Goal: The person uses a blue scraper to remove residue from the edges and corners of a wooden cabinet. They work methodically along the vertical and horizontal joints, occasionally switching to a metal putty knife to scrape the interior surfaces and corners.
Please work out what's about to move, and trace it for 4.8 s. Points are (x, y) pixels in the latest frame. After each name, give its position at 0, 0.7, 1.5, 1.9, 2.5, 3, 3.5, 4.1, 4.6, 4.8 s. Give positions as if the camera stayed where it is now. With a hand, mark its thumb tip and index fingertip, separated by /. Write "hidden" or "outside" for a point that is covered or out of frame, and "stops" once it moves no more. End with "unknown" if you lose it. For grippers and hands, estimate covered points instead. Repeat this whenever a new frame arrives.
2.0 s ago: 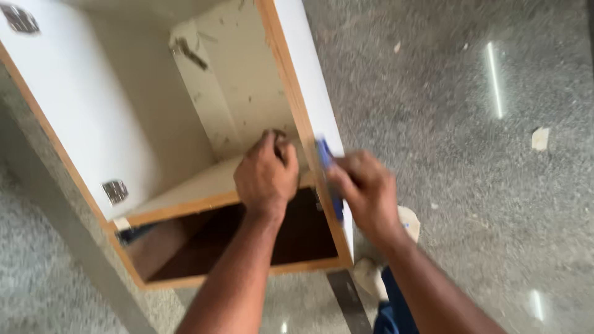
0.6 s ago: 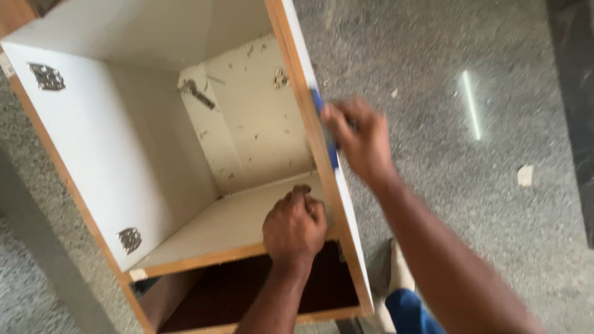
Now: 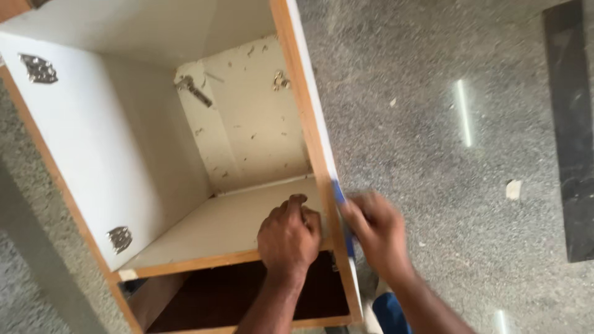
blue scraper with red handle: (343, 219) (397, 233) (363, 299) (363, 295) (341, 228) (325, 160) (324, 138) (328, 149) (327, 134) (335, 183)
left hand: (303, 209)/(302, 201) (324, 205)/(302, 198) (302, 201)/(300, 196) (306, 201)/(306, 195) (313, 205)/(309, 194) (305, 206)/(303, 190) (308, 210)/(304, 189) (310, 211)/(304, 188) (308, 210)/(302, 186) (308, 207)/(301, 182)
right hand: (344, 203)/(343, 200) (410, 211)/(398, 216) (361, 286)/(360, 275) (357, 270)/(358, 265) (350, 226)/(350, 218) (334, 165)/(334, 162) (335, 139)/(334, 142) (337, 141)/(338, 145) (330, 121)/(330, 130) (333, 164)/(333, 162)

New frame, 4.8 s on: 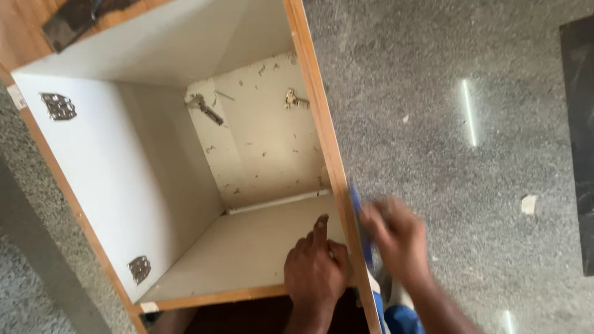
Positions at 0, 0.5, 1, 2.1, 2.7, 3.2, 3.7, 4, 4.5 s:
blue scraper with red handle: (361, 223) (408, 212) (387, 322) (386, 328) (365, 253) (351, 200) (424, 296) (432, 326) outside
left hand: (330, 241)/(322, 215) (381, 260)/(335, 222) (342, 240)/(333, 220) (330, 237)/(327, 219) (330, 240)/(326, 218) (330, 238)/(324, 212) (382, 265)/(336, 228) (369, 279)/(340, 245) (327, 229)/(324, 225)
right hand: (359, 205)/(358, 201) (421, 199)/(406, 207) (394, 319)/(385, 309) (380, 307)/(379, 296) (365, 249)/(367, 244) (358, 201)/(357, 197) (432, 272)/(417, 271) (441, 313)/(426, 311) outside/(384, 327)

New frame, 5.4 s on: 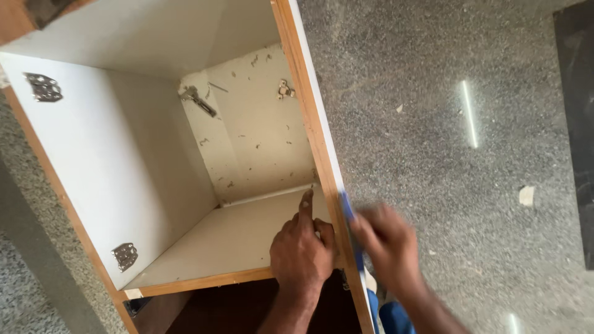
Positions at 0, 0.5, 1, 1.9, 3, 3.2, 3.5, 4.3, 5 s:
blue scraper with red handle: (352, 232) (338, 159) (342, 147) (320, 62) (412, 241) (412, 246) (381, 281) (339, 177) (358, 249)
left hand: (318, 219)/(307, 191) (318, 223)/(306, 191) (321, 221)/(311, 188) (318, 221)/(306, 189) (344, 187)/(313, 165) (335, 162)/(301, 134) (333, 209)/(318, 192) (323, 208)/(320, 192) (322, 216)/(317, 195)
right hand: (354, 220)/(353, 217) (340, 146)/(342, 147) (349, 143)/(349, 146) (333, 51)/(330, 64) (417, 221)/(404, 227) (419, 230)/(406, 235) (385, 273)/(377, 269) (351, 174)/(349, 173) (360, 234)/(359, 225)

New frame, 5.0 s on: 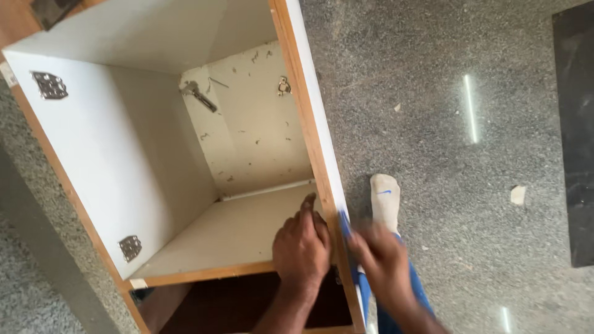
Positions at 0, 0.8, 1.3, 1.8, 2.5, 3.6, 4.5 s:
blue scraper with red handle: (350, 249) (314, 93) (395, 251) (366, 299) (334, 179) (420, 301) (450, 330)
left hand: (317, 217)/(313, 197) (319, 217)/(311, 192) (351, 231)/(314, 197) (321, 212)/(318, 207) (321, 213)/(318, 199) (356, 278)/(358, 247) (465, 321)/(446, 287)
right hand: (352, 235)/(352, 226) (321, 78)/(320, 82) (403, 234)/(391, 237) (367, 288)/(363, 280) (343, 184)/(343, 178) (432, 284)/(417, 292) (474, 300)/(444, 301)

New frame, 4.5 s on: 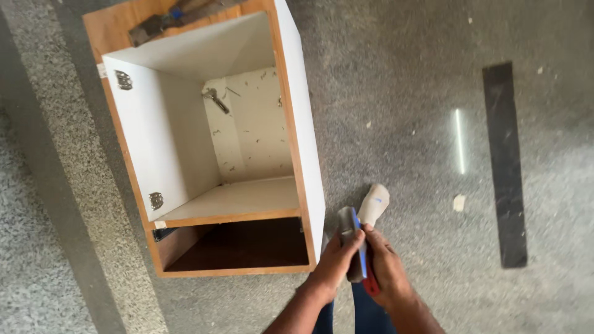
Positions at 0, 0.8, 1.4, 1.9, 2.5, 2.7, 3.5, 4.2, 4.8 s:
blue scraper with red handle: (355, 245) (305, 151) (320, 83) (334, 25) outside outside outside (283, 47) (288, 79)
left hand: (358, 230)/(358, 222) (305, 133)/(303, 141) (311, 71)/(315, 88) (318, 24)/(326, 43) outside outside outside (284, 56)/(287, 51) (291, 78)/(294, 81)
right hand: (373, 230)/(357, 232) (306, 43)/(303, 44) outside/(282, 7) outside (252, 22)/(249, 35) (263, 31)/(256, 36) (259, 39)/(251, 37) (258, 40)/(254, 34) (257, 39)/(251, 32)

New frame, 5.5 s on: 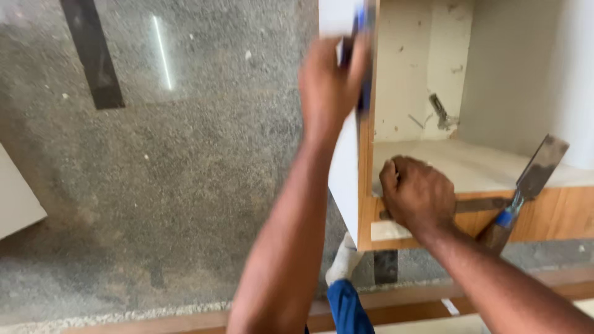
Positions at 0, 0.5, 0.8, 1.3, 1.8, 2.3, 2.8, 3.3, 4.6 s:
blue scraper with red handle: (363, 58) (357, 35) (358, 226) (354, 210) (358, 155) (359, 1) (363, 0) (365, 31) (351, 251)
left hand: (360, 54)/(352, 60) (350, 28)/(347, 30) (355, 195)/(353, 198) (353, 193)/(351, 196) (357, 137)/(352, 146) outside outside (368, 9)/(359, 29) (349, 260)/(346, 238)
right hand: (391, 162)/(394, 175) (389, 164)/(393, 172) (392, 162)/(399, 175) (389, 162)/(396, 174) (391, 162)/(395, 169) (390, 161)/(391, 171) (390, 165)/(393, 171) (389, 156)/(391, 164) (399, 153)/(402, 170)

